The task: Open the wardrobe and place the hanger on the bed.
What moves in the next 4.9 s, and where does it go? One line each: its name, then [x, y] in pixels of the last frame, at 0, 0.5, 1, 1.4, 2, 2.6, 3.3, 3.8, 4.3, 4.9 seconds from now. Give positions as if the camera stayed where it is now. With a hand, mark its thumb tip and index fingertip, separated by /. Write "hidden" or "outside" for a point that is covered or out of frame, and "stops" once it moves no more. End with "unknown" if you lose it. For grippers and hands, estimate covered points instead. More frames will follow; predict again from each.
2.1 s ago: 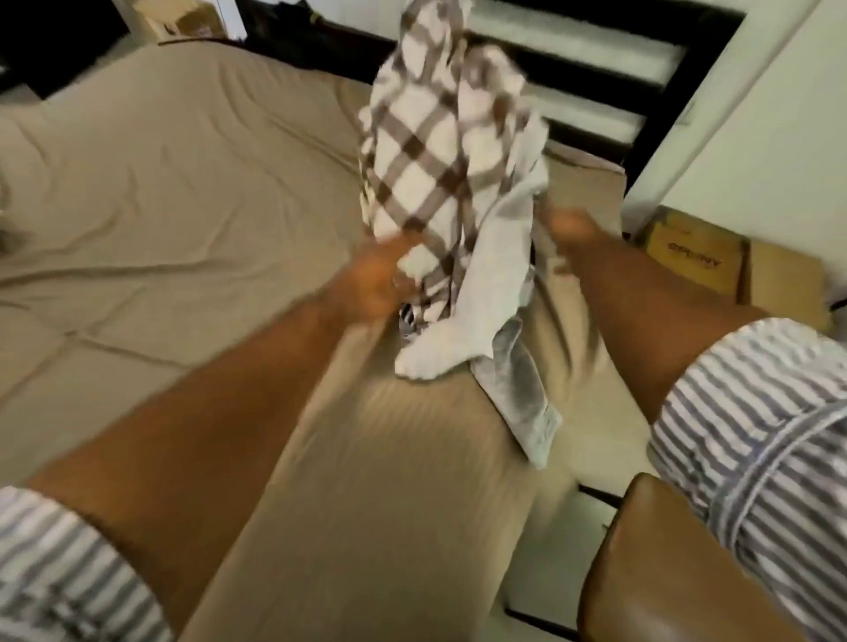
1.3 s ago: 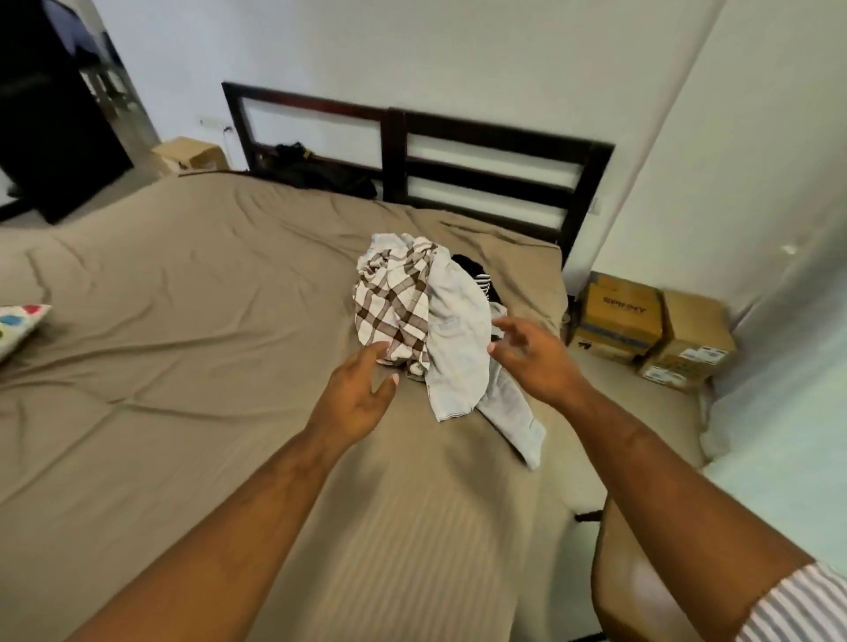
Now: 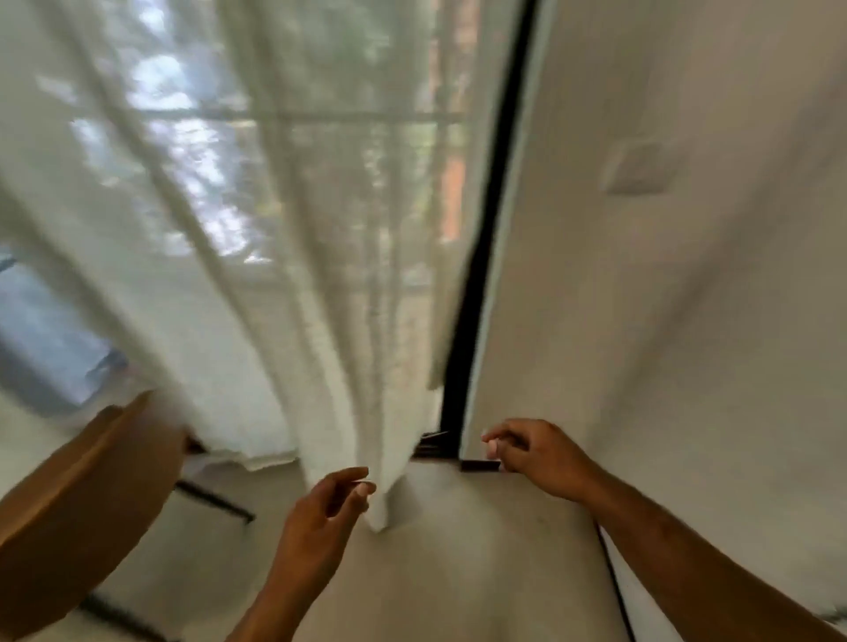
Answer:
light wood wardrobe door: hidden outside outside outside outside [686, 120] [624, 115] [585, 111] stops
left hand: [364, 489]/[368, 477] outside outside outside outside [680, 221]/[689, 250] unknown
right hand: [494, 449]/[487, 448] outside outside outside outside unknown

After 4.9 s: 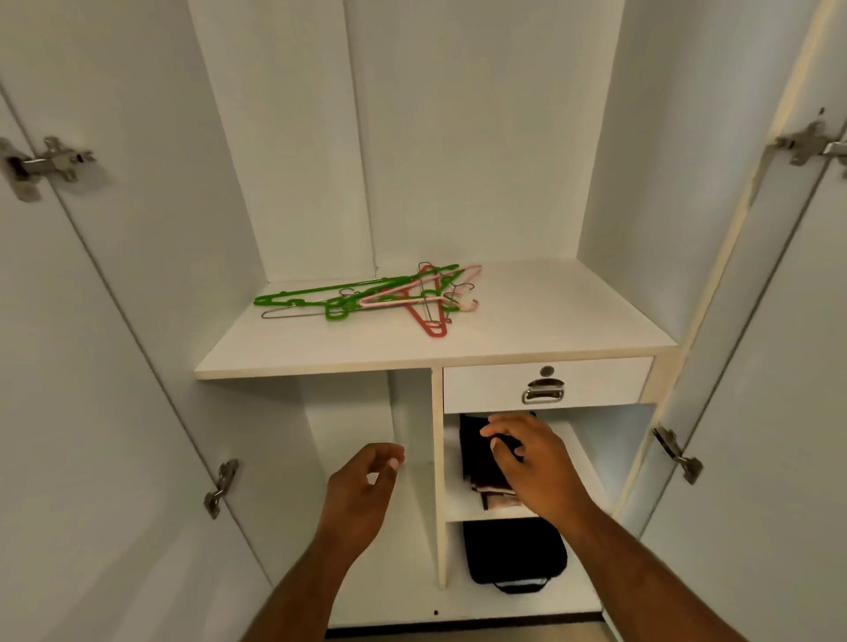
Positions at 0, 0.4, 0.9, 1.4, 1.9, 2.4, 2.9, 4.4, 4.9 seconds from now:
bunch of colored hangers: [377, 298] [377, 298] [377, 298] [391, 296] [404, 277] [403, 276] [347, 274] [270, 318] [282, 327]
left hand: [392, 461]/[403, 454] [415, 353]/[422, 347] [393, 295]/[395, 287] [423, 296]/[426, 289] [419, 261]/[417, 264] [418, 249]/[418, 249] [363, 231]/[363, 231] [271, 256]/[276, 264] [282, 272]/[287, 279]
right hand: [495, 444]/[481, 436] [476, 340]/[465, 332] [419, 323]/[429, 317] [459, 277]/[455, 288] [483, 250]/[476, 267] [414, 282]/[414, 282] [420, 312]/[442, 301] [348, 303]/[356, 295] [346, 314]/[365, 304]

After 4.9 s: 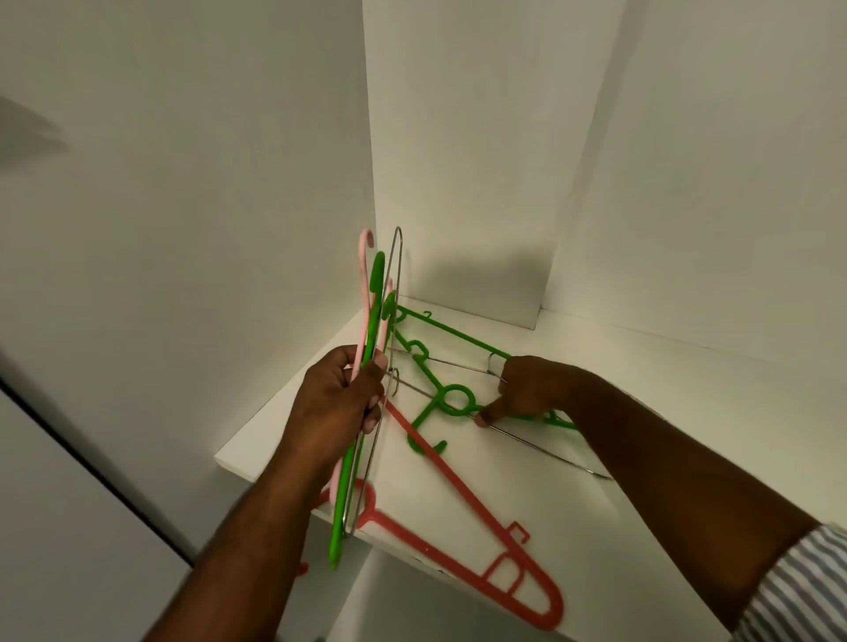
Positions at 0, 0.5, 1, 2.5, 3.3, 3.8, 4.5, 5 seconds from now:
bunch of colored hangers: [371, 397] [388, 391] [373, 378] outside hidden hidden hidden hidden
left hand: [381, 352]/[387, 361] [402, 355]/[407, 356] [365, 318]/[375, 316] outside/[813, 584] unknown
right hand: [474, 419]/[510, 401] [515, 395]/[531, 385] [450, 479]/[485, 462] outside unknown

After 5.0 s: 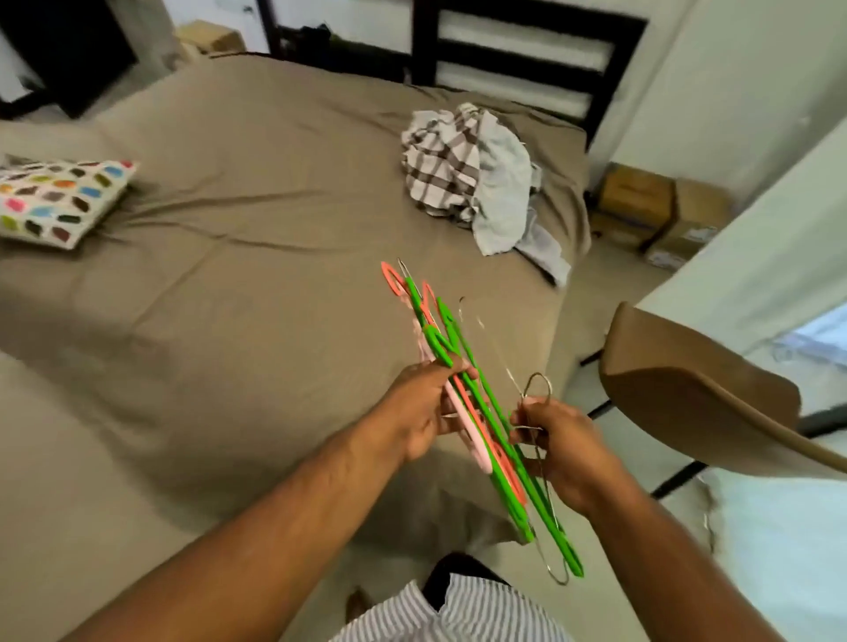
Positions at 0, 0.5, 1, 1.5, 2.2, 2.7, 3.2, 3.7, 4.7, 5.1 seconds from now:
bunch of colored hangers: [470, 404] [450, 294] [389, 226] [174, 199] [247, 183] [326, 242] [291, 357] [344, 346] [335, 166] [325, 140]
left hand: [465, 367]/[475, 376] [468, 306]/[468, 310] [446, 256]/[456, 263] [282, 257]/[282, 276] [285, 246]/[298, 232] [350, 264]/[361, 288] [331, 375]/[361, 374] [364, 361]/[375, 366] [373, 196]/[378, 198] [354, 151]/[352, 152]
right hand: [521, 403]/[513, 407] [538, 293]/[534, 288] [392, 244]/[407, 242] [245, 282]/[261, 251] [295, 266]/[314, 243] [334, 321]/[366, 308] [316, 406]/[343, 399] [342, 386]/[364, 390] [356, 219]/[368, 210] [338, 166]/[341, 167]

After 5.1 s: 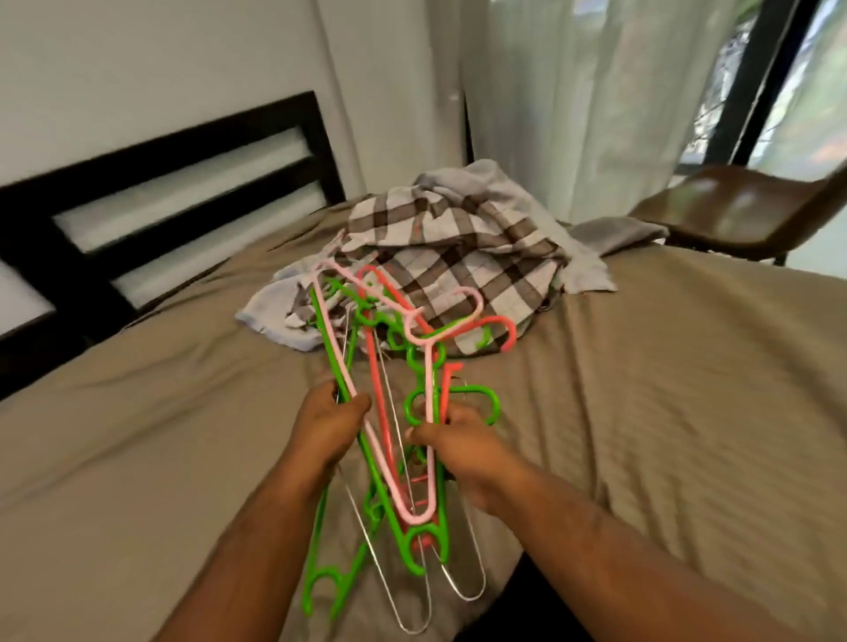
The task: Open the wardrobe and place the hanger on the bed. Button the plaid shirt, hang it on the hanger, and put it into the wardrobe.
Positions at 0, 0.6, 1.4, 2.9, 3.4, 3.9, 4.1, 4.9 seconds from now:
brown and white plaid shirt: [443, 265] [443, 265] [444, 275] [564, 308] outside outside [846, 443] [797, 435]
bunch of colored hangers: [397, 417] [378, 466] [481, 398] stops
left hand: [363, 399]/[363, 403] [347, 441]/[318, 437] [459, 238]/[456, 230] [729, 270]/[728, 236] outside outside [818, 378]/[785, 371] outside
right hand: [410, 443]/[410, 437] [441, 461]/[429, 454] [655, 397]/[635, 391] [747, 368]/[762, 320] [840, 290]/[839, 298] unknown

